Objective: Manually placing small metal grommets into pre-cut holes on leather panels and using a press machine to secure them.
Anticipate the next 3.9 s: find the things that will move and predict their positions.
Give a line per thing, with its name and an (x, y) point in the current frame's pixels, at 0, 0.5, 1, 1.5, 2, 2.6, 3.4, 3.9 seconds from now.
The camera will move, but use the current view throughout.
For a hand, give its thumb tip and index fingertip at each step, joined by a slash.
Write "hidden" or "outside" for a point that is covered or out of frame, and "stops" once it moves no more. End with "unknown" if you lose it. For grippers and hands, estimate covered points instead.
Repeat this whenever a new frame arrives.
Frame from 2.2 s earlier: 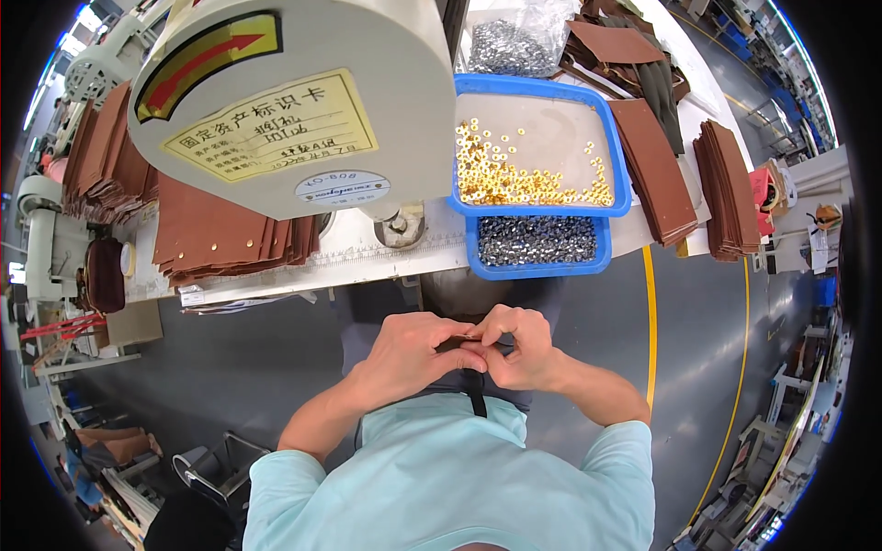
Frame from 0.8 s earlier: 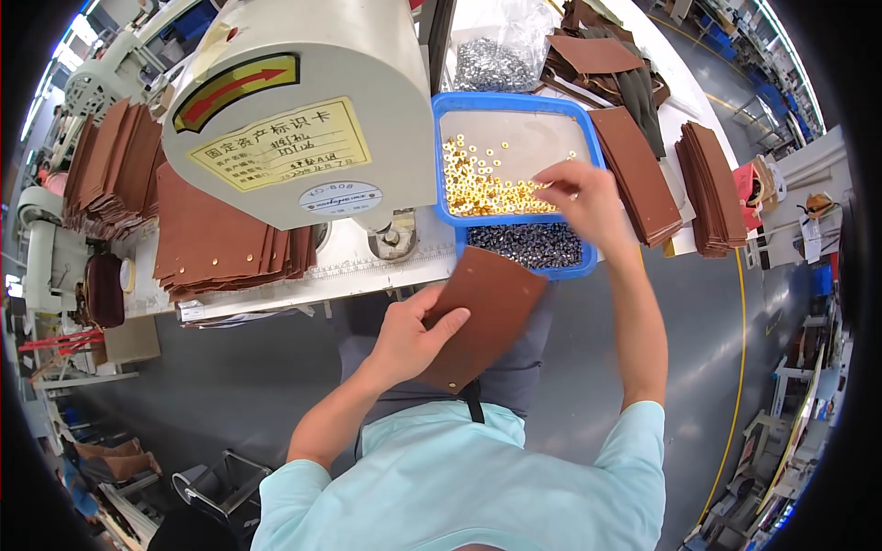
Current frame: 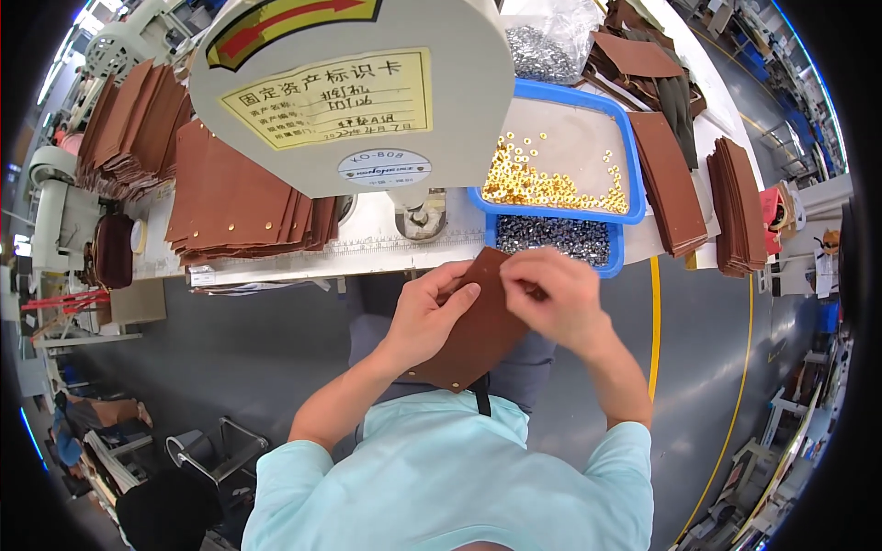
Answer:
brown leather panel with white backing: (475, 328) (494, 316) (506, 335) (507, 343) (494, 350) (451, 389) (443, 360) (431, 346)
left hand: (474, 286)/(481, 264) (486, 308)/(491, 286) (490, 334)/(490, 323) (487, 342)/(485, 338) (487, 351)/(489, 344) (429, 416)/(436, 416) (403, 374)/(411, 363) (400, 358)/(399, 343)
right hand: (514, 277)/(514, 265) (504, 298)/(508, 287) (535, 246)/(529, 234) (539, 242)/(540, 238) (501, 335)/(496, 330) (475, 384)/(473, 381) (460, 296)/(461, 293) (417, 278)/(419, 272)

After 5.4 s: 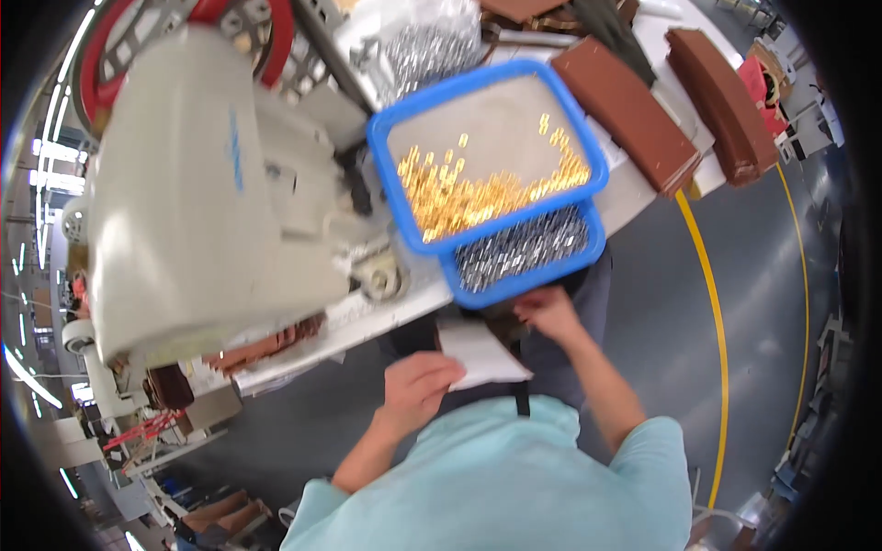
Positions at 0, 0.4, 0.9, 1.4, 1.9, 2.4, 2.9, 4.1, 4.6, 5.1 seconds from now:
brown leather panel with white backing: (478, 353) (451, 371) (459, 386) (486, 389) (475, 388) (485, 382) (477, 382) (540, 373) (532, 378) (530, 389)
left hand: (451, 378)/(461, 372) (453, 401)/(453, 399) (461, 421)/(465, 416) (482, 422)/(486, 418) (479, 419)/(481, 414) (477, 409)/(480, 406) (482, 398)/(484, 391) (530, 392)/(542, 369) (537, 399)/(539, 378) (529, 402)/(531, 386)
right hand: (521, 304)/(519, 293) (480, 399)/(475, 392) (474, 413)/(470, 413) (499, 413)/(495, 412) (498, 408)/(493, 406) (490, 402)/(485, 401) (491, 400)/(487, 392) (537, 397)/(541, 387) (542, 398)/(544, 391) (538, 394)/(533, 390)

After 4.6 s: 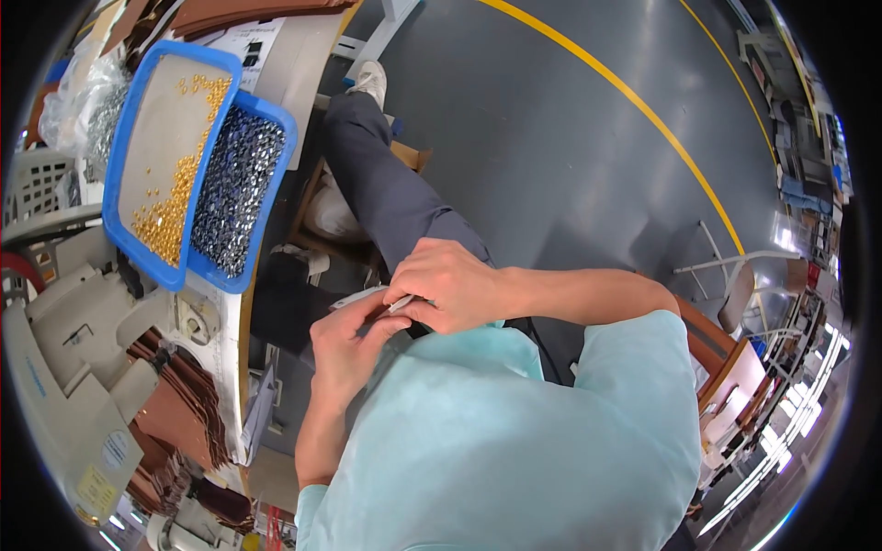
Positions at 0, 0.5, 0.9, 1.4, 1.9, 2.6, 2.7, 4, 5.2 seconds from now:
brown leather panel with white backing: (376, 299) (388, 309) (378, 319) (384, 319) (362, 313) (341, 338) (339, 337) (342, 372) (301, 365)
left hand: (401, 313)/(388, 290) (400, 321)/(389, 304) (382, 335)/(374, 317) (391, 348)/(385, 334) (368, 329)/(357, 315) (337, 347)/(330, 332) (336, 348)/(329, 334) (369, 396)/(344, 365) (302, 374)/(285, 348)
right hand: (408, 308)/(398, 303) (401, 307)/(389, 309) (443, 268)/(456, 266) (571, 333)/(562, 323) (580, 330)/(578, 310) (358, 339)/(340, 328) (356, 340)/(339, 329) (345, 382)/(348, 368) (220, 232)/(207, 218)

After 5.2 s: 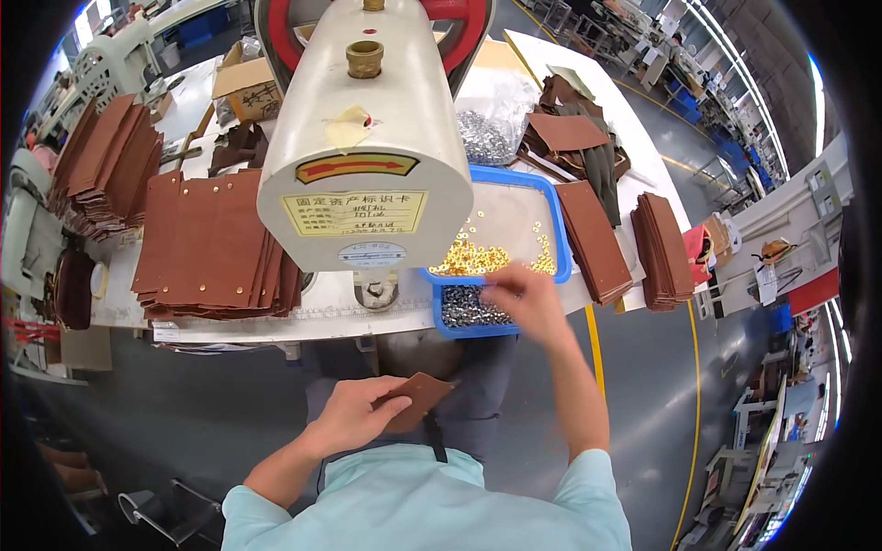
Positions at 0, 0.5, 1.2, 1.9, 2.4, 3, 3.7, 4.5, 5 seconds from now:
brown leather panel with white backing: (413, 399) (418, 398) (406, 377) (420, 378) (424, 382) (421, 376) (448, 378) (438, 404) (406, 402)
left hand: (408, 403)/(414, 380) (409, 397)/(413, 382) (404, 373)/(412, 356) (421, 384)/(422, 369) (425, 377)/(428, 367) (421, 412)/(429, 412) (407, 412)/(413, 413) (426, 410)/(433, 399) (430, 407)/(417, 387)
right hand: (483, 302)/(484, 287) (466, 241)/(467, 236) (457, 321)/(456, 311) (442, 378)/(438, 365) (464, 309)/(461, 301) (453, 410)/(446, 407) (428, 410)/(421, 405) (434, 416)/(434, 398) (423, 393)/(422, 387)

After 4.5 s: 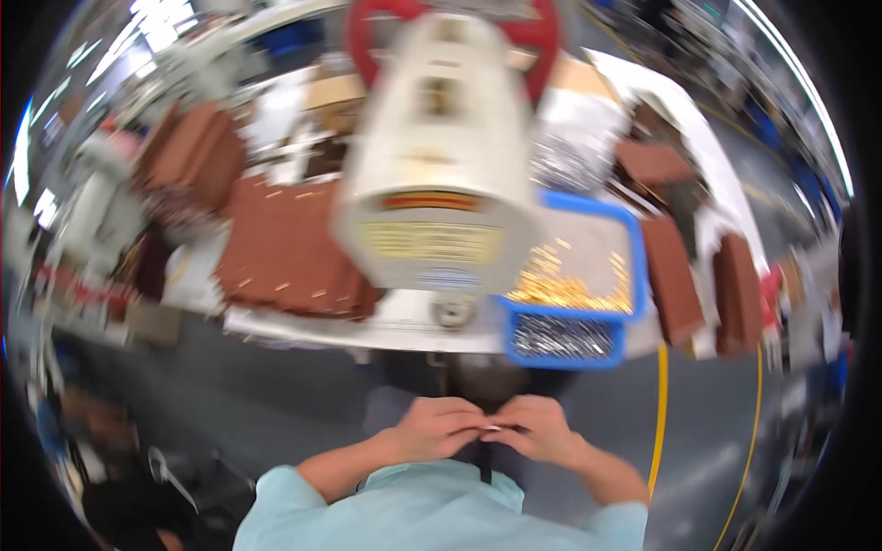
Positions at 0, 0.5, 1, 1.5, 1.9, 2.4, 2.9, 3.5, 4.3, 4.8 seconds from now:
brown leather panel with white backing: (489, 427) (456, 423) (450, 418) (290, 337) (295, 243) (306, 256) stops
brown leather panel with white backing: (673, 275) (673, 275) (673, 275) (673, 275) (673, 275) (664, 269) (676, 267) (500, 391) (502, 395) (502, 404)
left hand: (480, 431)/(489, 422) (483, 429)/(475, 407) (474, 421)/(474, 396) (301, 321)/(305, 311) (289, 209)/(292, 206) (398, 366)/(398, 363) (480, 414)/(482, 406) (497, 367)/(501, 357) (489, 361)/(497, 347) (507, 383)/(515, 360)
right hand: (486, 439)/(490, 421) (480, 414)/(480, 408) (489, 412)/(491, 407) (487, 407)/(493, 372) (503, 415)/(505, 392) (662, 301)/(693, 271) (695, 294)/(712, 279) (562, 363)/(562, 349) (541, 314)/(539, 306) (521, 376)/(524, 368)

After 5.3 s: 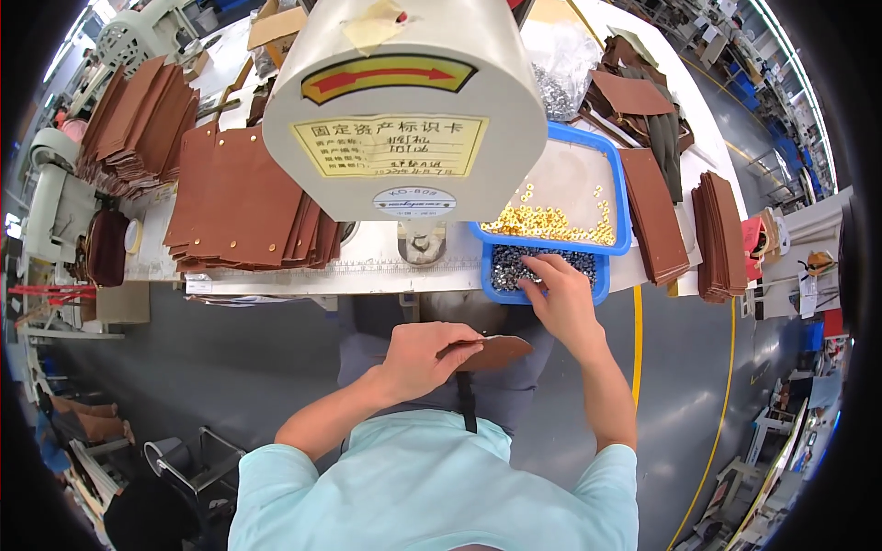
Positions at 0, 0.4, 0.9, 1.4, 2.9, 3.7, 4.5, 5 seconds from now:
brown leather panel with white backing: (489, 353) (465, 361) (472, 362) (472, 364) (479, 369) (443, 346) (453, 345) (442, 356)
left hand: (475, 347)/(473, 335) (464, 367)/(465, 367) (477, 376)/(474, 366) (475, 377)/(474, 368) (474, 369)/(476, 335) (436, 331)/(443, 307) (460, 346)/(461, 333) (474, 345)/(473, 332)
right hand: (525, 282)/(525, 263) (522, 274)/(522, 269) (491, 362)/(478, 355) (497, 366)/(481, 359) (493, 335)/(490, 300) (580, 196)/(581, 192) (476, 337)/(477, 327) (532, 269)/(529, 262)

